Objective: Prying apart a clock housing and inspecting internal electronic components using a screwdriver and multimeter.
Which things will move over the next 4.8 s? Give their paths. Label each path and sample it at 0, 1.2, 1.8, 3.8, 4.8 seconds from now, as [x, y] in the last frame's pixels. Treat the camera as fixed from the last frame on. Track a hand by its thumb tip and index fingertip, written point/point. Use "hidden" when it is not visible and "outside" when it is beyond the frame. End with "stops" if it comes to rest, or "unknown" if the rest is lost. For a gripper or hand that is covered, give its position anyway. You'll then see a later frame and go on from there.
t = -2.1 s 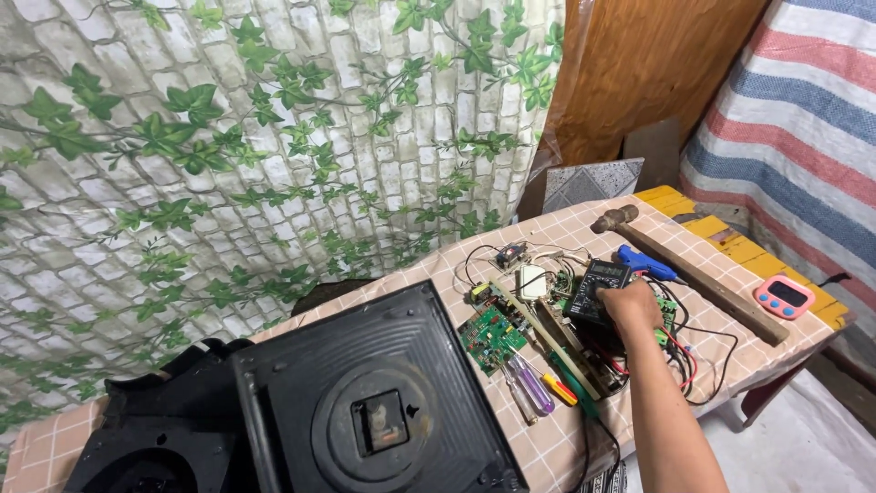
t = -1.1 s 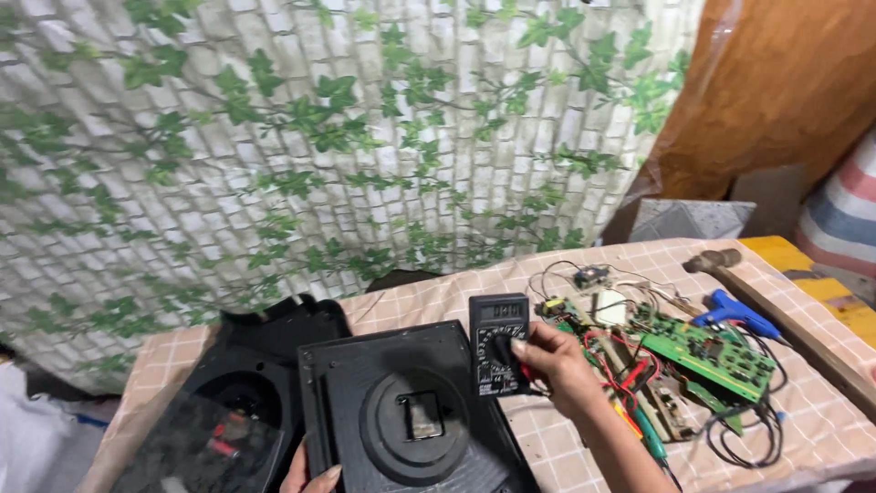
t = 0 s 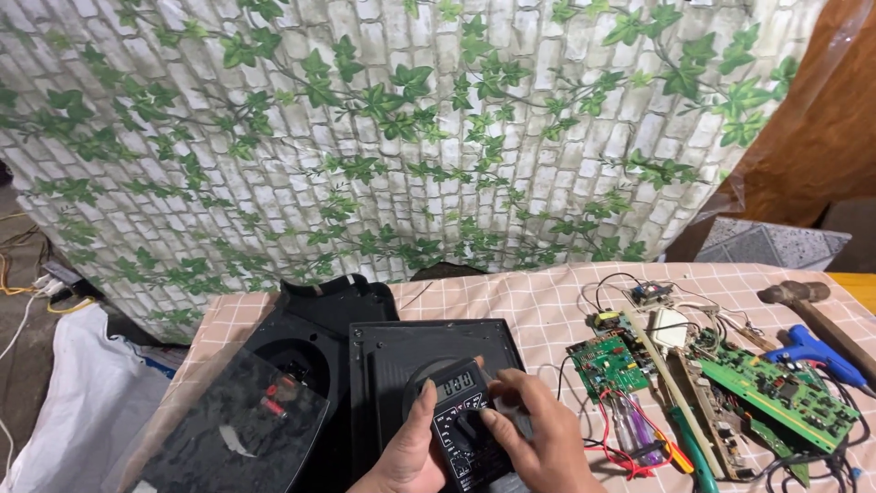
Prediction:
black digital multimeter: [468, 427] [460, 421] [468, 427] [577, 344] [577, 344]
red test probe: [654, 435] hidden hidden hidden [667, 365]
left hand: [425, 383]/[478, 364] [415, 362]/[497, 381] [421, 352]/[499, 381] unknown
right hand: [486, 414]/[495, 381] [481, 433]/[474, 417] [500, 447]/[496, 412] [648, 429]/[655, 406] [678, 392]/[681, 382]

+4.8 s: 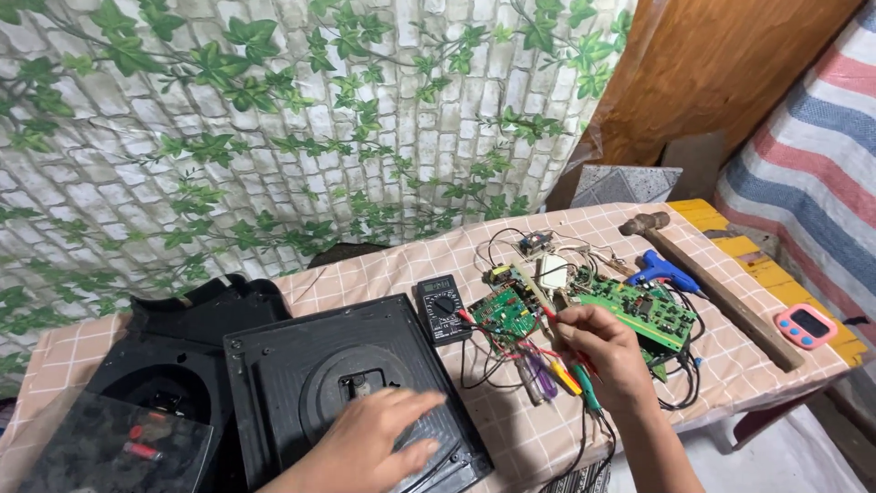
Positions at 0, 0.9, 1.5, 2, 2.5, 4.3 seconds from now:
red test probe: [547, 312] [490, 266] [446, 246] [386, 226] [311, 209] [380, 255]
black test probe: hidden hidden hidden [508, 387] [471, 370] hidden
left hand: [434, 444]/[441, 395] [478, 296]/[496, 294] [447, 282]/[466, 289] [388, 265]/[420, 273] [300, 301]/[358, 292] [361, 380]/[410, 311]
right hand: [563, 331]/[564, 322] [556, 420]/[555, 394] [503, 409]/[527, 361] [597, 410]/[591, 416] [506, 381]/[494, 363] unknown

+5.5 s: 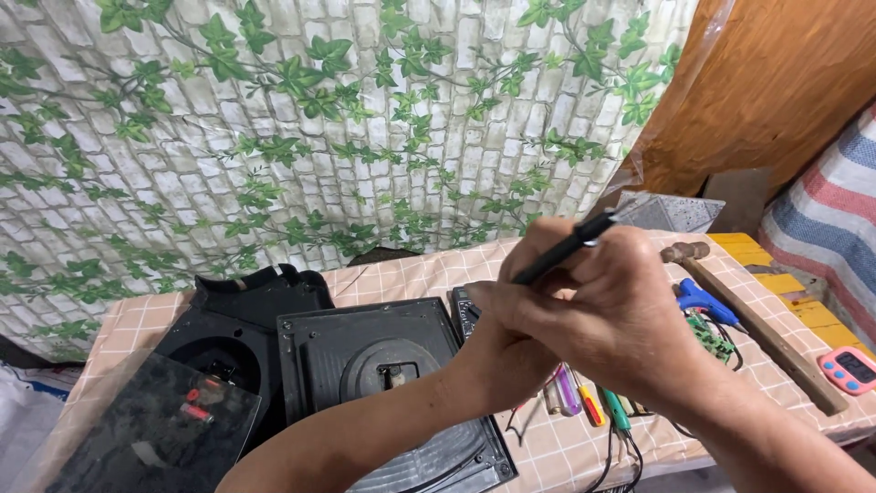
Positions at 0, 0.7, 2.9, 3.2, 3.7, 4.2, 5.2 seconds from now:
red test probe: hidden [572, 295] [504, 456] [415, 441] [394, 460] [410, 442] [425, 384]
black test probe: [561, 249] [505, 263] hidden [447, 402] [502, 362] [432, 440] hidden
left hand: [592, 312]/[590, 279] [479, 292]/[501, 300] [343, 446]/[339, 406] [419, 460]/[424, 423] [392, 448]/[403, 455] [418, 442]/[420, 442] [327, 471]/[316, 434]
right hand: [481, 291]/[522, 299] [581, 338]/[573, 307] [504, 471]/[509, 450] [424, 470]/[412, 417] [470, 427]/[474, 369] [442, 452]/[441, 437] [444, 396]/[433, 378]

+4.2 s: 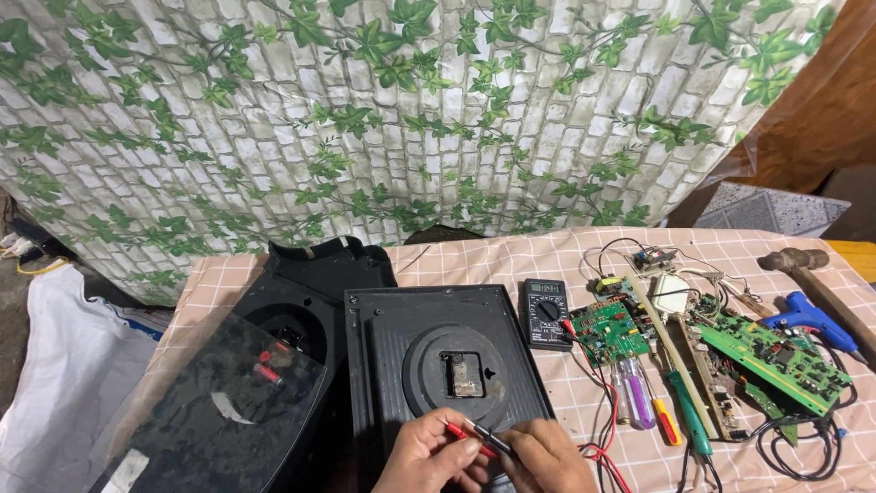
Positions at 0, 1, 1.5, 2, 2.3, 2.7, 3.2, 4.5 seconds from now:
red test probe: [469, 440] [485, 378] [465, 369] [467, 362] [458, 362] stops
left hand: [479, 442]/[480, 441] [382, 449]/[372, 409] [382, 455]/[376, 407] [383, 455]/[374, 406] [382, 461]/[371, 409] [392, 453]/[367, 414] [383, 455]/[370, 412] [380, 458]/[367, 413]
right hand: [502, 454]/[501, 438] [505, 394]/[493, 372] [484, 376]/[466, 364] [487, 370]/[461, 355] [486, 367]/[458, 360] stops

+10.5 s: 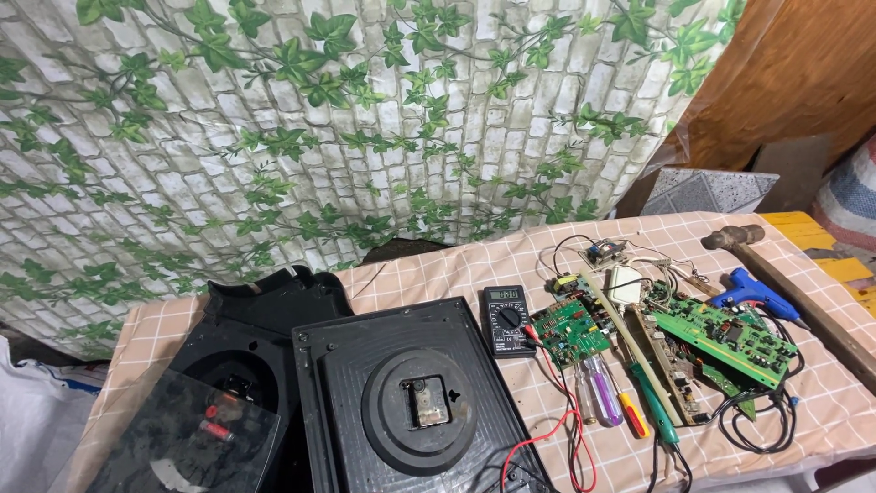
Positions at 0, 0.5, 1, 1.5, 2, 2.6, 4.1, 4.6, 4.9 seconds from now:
red test probe: hidden [445, 429] [431, 389] [422, 387] [423, 388] [424, 380] [426, 397] [426, 386] [424, 386]

